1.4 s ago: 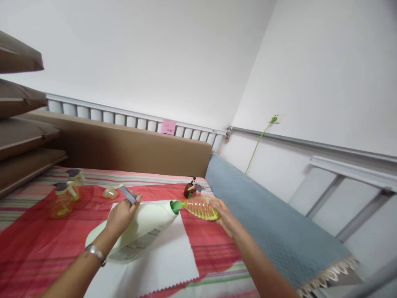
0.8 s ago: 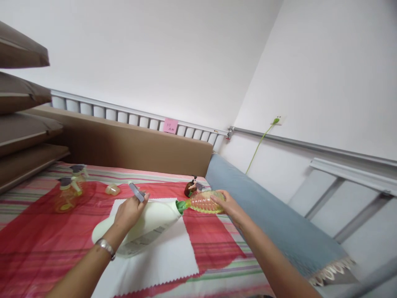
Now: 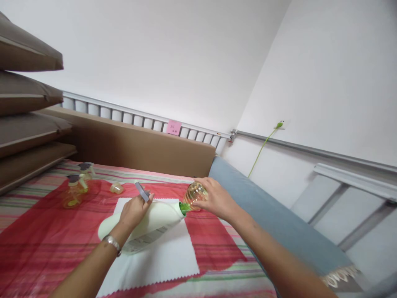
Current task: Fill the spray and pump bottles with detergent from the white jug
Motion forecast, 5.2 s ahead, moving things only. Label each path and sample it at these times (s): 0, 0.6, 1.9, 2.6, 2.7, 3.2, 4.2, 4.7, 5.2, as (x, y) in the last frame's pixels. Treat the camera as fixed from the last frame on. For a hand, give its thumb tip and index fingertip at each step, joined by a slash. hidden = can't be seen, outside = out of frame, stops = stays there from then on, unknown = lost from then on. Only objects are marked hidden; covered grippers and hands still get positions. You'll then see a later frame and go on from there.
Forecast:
white detergent jug with green spout: (151, 224) (144, 225) (140, 208) stops
yellow ribbed spray bottle: (196, 195) (189, 192) (182, 262) (158, 248) (156, 249) (137, 254) (122, 286) stops
gray spray head with pale yellow trigger: (142, 191) (135, 193) (100, 191) (76, 212) (68, 220) (80, 233) (88, 231) (82, 230) (77, 229)
left hand: (153, 195)/(150, 193) (144, 196)/(144, 194) (107, 185)/(117, 186) unknown
right hand: (195, 203)/(193, 181) (189, 198)/(188, 176) (196, 257)/(190, 251) (176, 250)/(173, 240) (173, 248)/(171, 238) (149, 275)/(164, 236) outside/(131, 272) (150, 282)/(125, 275) (147, 278)/(120, 278)

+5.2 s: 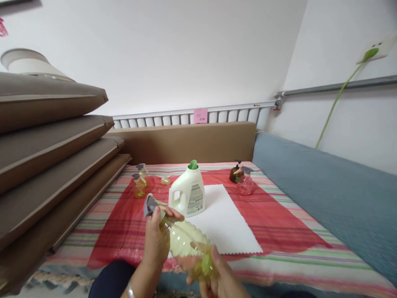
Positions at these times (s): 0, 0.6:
right hand: (209, 243)/(187, 243) (207, 257)/(192, 235)

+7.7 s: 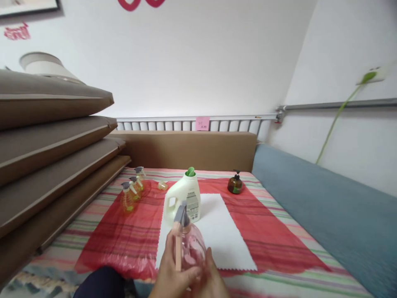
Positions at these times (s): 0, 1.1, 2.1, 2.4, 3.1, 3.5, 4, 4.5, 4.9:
white detergent jug with green spout: (185, 196) (185, 196) (185, 196) (185, 196) (185, 196) (185, 196) (185, 196) (191, 201) (200, 199)
pink translucent spray bottle: (192, 251) (193, 270) (190, 271) (188, 269) (191, 270) (195, 273) (218, 255) (236, 241) (255, 202)
gray spray head with peach trigger: (182, 218) (179, 223) (174, 220) (173, 218) (151, 211) (149, 206) (161, 189) (173, 189) (189, 187)
left hand: (196, 263)/(177, 224) (186, 236)/(186, 221) (184, 236)/(183, 223) (180, 229)/(179, 220) (168, 220)/(163, 213) (150, 203)/(154, 199) (157, 185)/(162, 179) (172, 186)/(175, 184) (187, 185)/(190, 189)
right hand: (206, 246)/(184, 244) (206, 259)/(188, 263) (204, 260)/(185, 262) (202, 260)/(185, 259) (205, 261)/(187, 264) (207, 261)/(188, 267) unknown

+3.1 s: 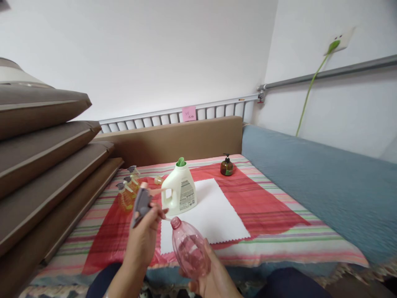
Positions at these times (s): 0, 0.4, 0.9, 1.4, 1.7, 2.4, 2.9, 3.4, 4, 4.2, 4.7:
white detergent jug with green spout: (180, 189) (180, 189) (180, 189) (184, 189) (193, 186) (199, 183) (200, 183) (200, 182) (200, 181) (199, 182) (191, 183)
pink translucent spray bottle: (190, 249) (194, 250) (213, 232) (229, 217) (242, 179) (243, 166) (244, 160) (242, 158) (229, 152) (220, 152) (209, 151)
gray spray head with peach trigger: (142, 204) (142, 201) (154, 184) (166, 181) (181, 177) (191, 172) (193, 172) (194, 172) (194, 173) (192, 173) (184, 176)
left hand: (159, 209)/(154, 204) (142, 198)/(146, 194) (150, 180)/(155, 174) (164, 179)/(168, 177) (179, 176)/(182, 179) (189, 171)/(192, 176) (190, 170)/(194, 172) (192, 170)/(196, 173) (191, 170)/(196, 173) (190, 171)/(194, 173) (182, 175)/(187, 178)

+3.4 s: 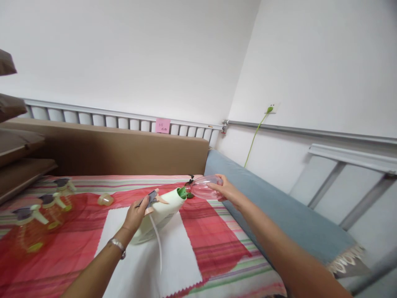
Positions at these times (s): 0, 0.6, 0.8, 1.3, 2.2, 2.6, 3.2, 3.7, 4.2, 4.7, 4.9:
white detergent jug with green spout: (157, 215) (157, 216) (155, 216) (142, 218) (122, 222) (126, 224) stops
pink translucent spray bottle: (207, 187) (195, 180) (187, 180) (176, 177) (176, 221) (152, 281) (139, 290) (122, 294) outside outside outside
gray spray head with peach trigger: (153, 199) (152, 200) (150, 200) (139, 203) (115, 206) (50, 230) (44, 244) (70, 254) (71, 253) (66, 255) (67, 255)
left hand: (150, 196)/(155, 199) (150, 196)/(155, 199) (147, 197)/(153, 198) (136, 202)/(143, 205) (108, 205)/(119, 205) (32, 234)/(57, 211) (21, 255)/(54, 223) (62, 259)/(87, 247) (60, 260)/(88, 259) (62, 263)/(86, 266) unknown
right hand: (207, 182)/(213, 176) (193, 187)/(197, 163) (186, 190)/(182, 165) (175, 187)/(173, 161) (186, 217)/(180, 217) (167, 272)/(168, 260) (155, 285)/(156, 270) outside/(150, 264) (149, 282)/outside outside/(147, 271) outside/(147, 272)

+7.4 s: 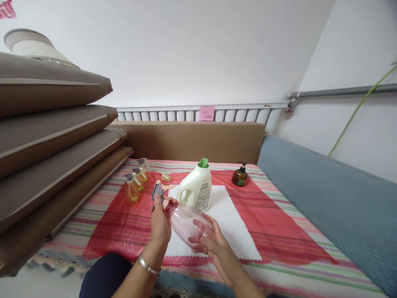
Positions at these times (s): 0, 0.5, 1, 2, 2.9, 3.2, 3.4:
gray spray head with peach trigger: (158, 193) (166, 190) (158, 193) (164, 190) (170, 189) stops
left hand: (158, 195)/(169, 199) (165, 194)/(175, 200) (163, 194)/(176, 198) (171, 197)/(171, 196) stops
right hand: (201, 234)/(203, 215) (207, 226)/(190, 242) (208, 226)/(201, 219) (208, 244)/(214, 217) (218, 225)/(206, 221) (213, 231)/(203, 225) (216, 226)/(200, 230)

